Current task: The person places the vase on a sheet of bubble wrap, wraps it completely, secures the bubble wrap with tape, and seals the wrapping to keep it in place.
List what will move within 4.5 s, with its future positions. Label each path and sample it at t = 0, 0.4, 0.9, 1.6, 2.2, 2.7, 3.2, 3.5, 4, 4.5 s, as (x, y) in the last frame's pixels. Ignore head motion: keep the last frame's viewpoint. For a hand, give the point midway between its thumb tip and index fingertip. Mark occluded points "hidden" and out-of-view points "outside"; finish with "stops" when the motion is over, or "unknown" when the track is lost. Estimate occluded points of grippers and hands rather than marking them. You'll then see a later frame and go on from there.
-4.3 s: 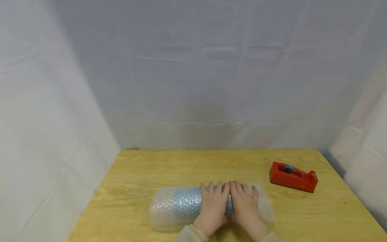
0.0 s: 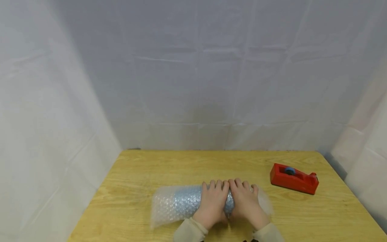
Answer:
right hand: (220, 198) (220, 197) (222, 194) (220, 196) (218, 194) (219, 200) (222, 196) (221, 199) (223, 211) (219, 215)

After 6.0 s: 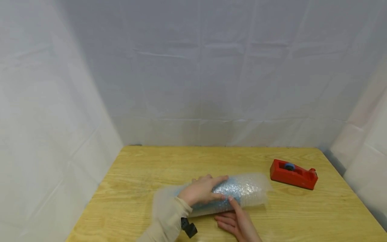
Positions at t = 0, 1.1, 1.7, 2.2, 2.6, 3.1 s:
blue vase in bubble wrap: (212, 195) (212, 200) (215, 203) (215, 197) (214, 191) (214, 190)
left hand: (222, 184) (209, 173) (206, 174) (205, 169) (204, 164) (203, 162)
right hand: (220, 199) (217, 183) (217, 179) (214, 173) (213, 168) (213, 168)

